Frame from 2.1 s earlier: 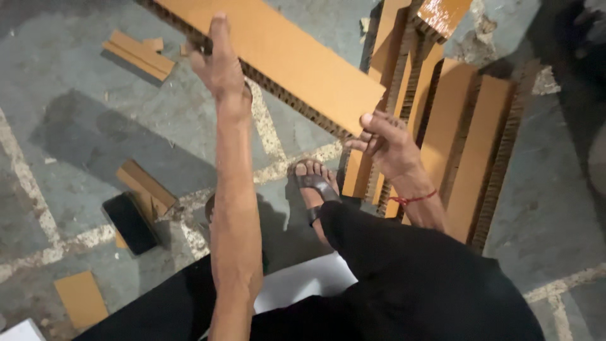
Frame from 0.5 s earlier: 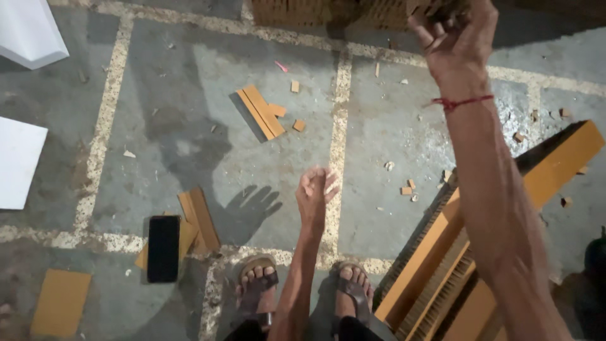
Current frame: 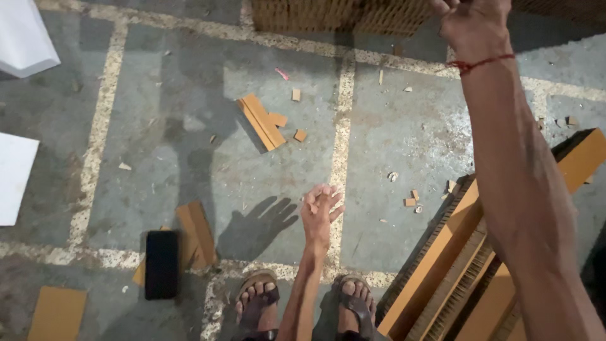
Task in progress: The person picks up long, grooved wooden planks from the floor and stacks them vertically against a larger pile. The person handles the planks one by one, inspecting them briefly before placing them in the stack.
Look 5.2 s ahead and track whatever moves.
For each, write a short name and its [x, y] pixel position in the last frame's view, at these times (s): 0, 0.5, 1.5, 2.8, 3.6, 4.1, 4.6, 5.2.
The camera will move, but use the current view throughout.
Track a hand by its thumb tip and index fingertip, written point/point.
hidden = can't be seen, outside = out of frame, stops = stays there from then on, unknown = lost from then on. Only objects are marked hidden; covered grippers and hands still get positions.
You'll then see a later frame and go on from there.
glued pair of honeycomb cardboard planks: [578, 163] [578, 163] [578, 163] [578, 163] [551, 200] [535, 189] [439, 209] [374, 265]
left hand: [326, 193]/[324, 188] [322, 199]/[319, 194] [309, 197]/[308, 195] [330, 230]/[329, 226] [330, 235]/[328, 230] [328, 232]/[326, 229] [381, 219]/[366, 189] [343, 208]/[329, 178]

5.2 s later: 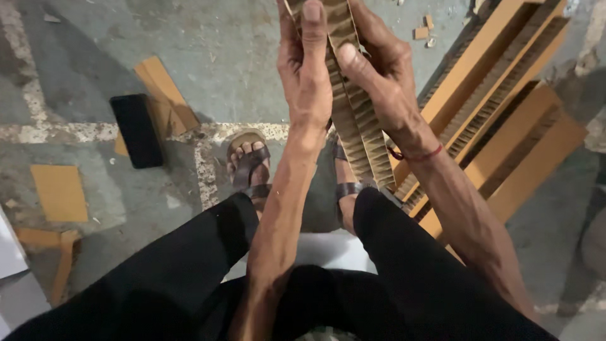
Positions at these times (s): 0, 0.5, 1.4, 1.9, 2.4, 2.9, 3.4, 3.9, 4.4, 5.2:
glued pair of honeycomb cardboard planks: [348, 90] [356, 102] [356, 114] [317, 9] outside [285, 4] [287, 11] outside outside outside
left hand: [314, 25]/outside [323, 37]/[330, 31] [326, 47]/[328, 28] [322, 43]/[294, 2] outside outside outside outside outside outside
right hand: [344, 55]/[346, 3] [351, 46]/[340, 42] [350, 52]/[338, 48] [332, 53]/outside [346, 121]/[354, 53] [329, 127]/[338, 56] [331, 129]/[337, 60] [334, 124]/[343, 56] [348, 121]/[364, 57] [346, 119]/[366, 58]

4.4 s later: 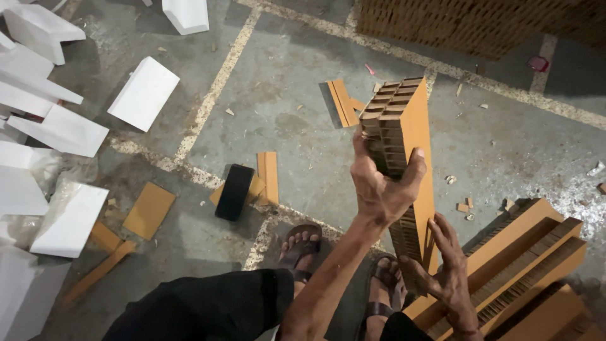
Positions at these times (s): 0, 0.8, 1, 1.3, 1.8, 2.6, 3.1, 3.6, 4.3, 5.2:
glued pair of honeycomb cardboard planks: [405, 166] [408, 166] [441, 164] [455, 168] [394, 161] [356, 189] [356, 191] [357, 190] [366, 202] [351, 201]
left hand: [421, 150]/[381, 117] [424, 158]/[391, 126] [453, 196]/[420, 150] [459, 208]/[420, 155] [370, 128]/[333, 112] [303, 128]/[288, 131] [302, 131]/[292, 134] [303, 133]/[288, 136] [307, 133]/[292, 139] [309, 145]/[284, 154]
right hand: [406, 258]/[428, 218] [403, 258]/[428, 220] [411, 256]/[463, 216] [428, 266]/[487, 227] [505, 273]/[495, 252] [469, 256]/[451, 254] [466, 257]/[450, 256] [466, 260]/[451, 260] [466, 264]/[456, 262] [457, 254]/[467, 259]

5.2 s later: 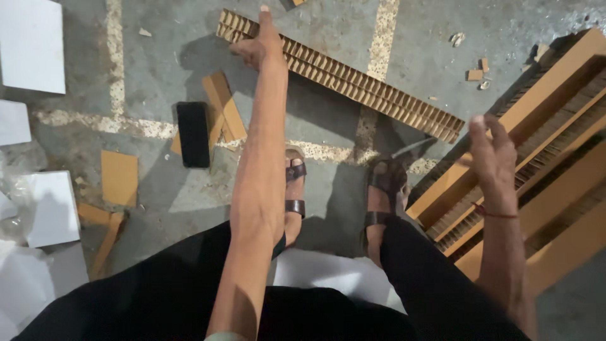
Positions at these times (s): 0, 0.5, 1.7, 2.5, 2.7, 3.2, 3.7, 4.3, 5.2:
glued pair of honeycomb cardboard planks: [341, 78] [339, 75] [350, 63] [423, 18] outside outside outside outside hidden
left hand: [265, 11]/[237, 36] [274, 34]/[260, 38] [320, 36]/[272, 34] outside outside [254, 46]/outside [250, 163]/[244, 141] [271, 164]/[265, 150] [278, 159]/[284, 154]
right hand: [478, 121]/[490, 120] [445, 119]/[469, 105] [467, 137]/[446, 135] [515, 173]/[499, 159] [527, 152]/[518, 151] outside outside outside outside

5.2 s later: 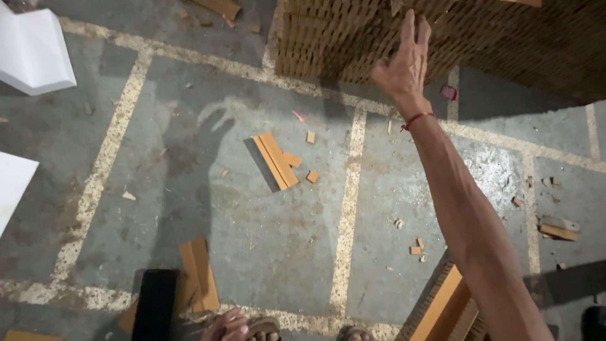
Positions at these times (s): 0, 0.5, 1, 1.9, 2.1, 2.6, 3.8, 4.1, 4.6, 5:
bundle of honeycomb cardboard planks: [445, 308] [445, 308] [445, 308] [445, 308] [445, 308] [445, 308] outside [434, 340] outside [438, 303]
left hand: [241, 313]/[243, 305] [249, 317]/[242, 302] [251, 314]/[246, 301] [246, 314]/[243, 303] [244, 315]/[242, 304] [243, 315]/[242, 305] [310, 311]/[314, 270] [367, 300]/[366, 273] outside/[391, 338] [419, 333]/[415, 307]
right hand: [390, 62]/[417, 9] [407, 20]/outside [403, 5]/outside [407, 12]/outside [408, 8]/outside [415, 5]/outside outside outside outside outside

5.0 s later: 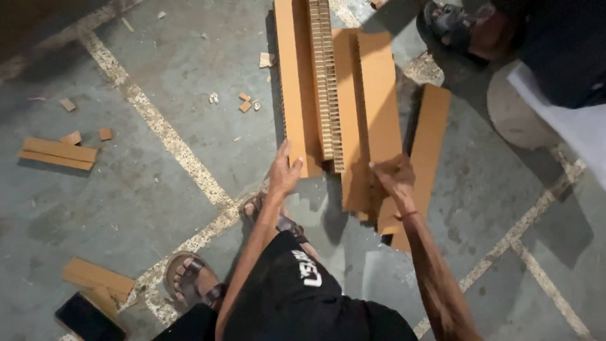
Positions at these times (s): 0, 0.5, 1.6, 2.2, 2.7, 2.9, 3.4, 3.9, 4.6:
bundle of honeycomb cardboard planks: [336, 109] [332, 128] [330, 134] [334, 134] [336, 117] [332, 116] [339, 122] [362, 129] [371, 120]
single honeycomb cardboard plank: [424, 156] [424, 156] [424, 156] [424, 156] [424, 156] [424, 156] [424, 156] [424, 156] [433, 172]
left hand: [302, 158]/[290, 141] [298, 173]/[273, 159] [314, 187]/[288, 170] [312, 188]/[285, 171] [318, 187]/[291, 167] [320, 187]/[294, 165] [333, 186]/[312, 152] [364, 226]/[368, 182] [321, 206]/[310, 173]
right hand: [371, 166]/[392, 160] [367, 195]/[387, 184] [352, 194]/[363, 177] [354, 199]/[354, 192] [349, 164]/[385, 149] [341, 146]/[373, 130] [359, 168]/[367, 150] [391, 182]/[379, 178] [406, 220]/[441, 209]

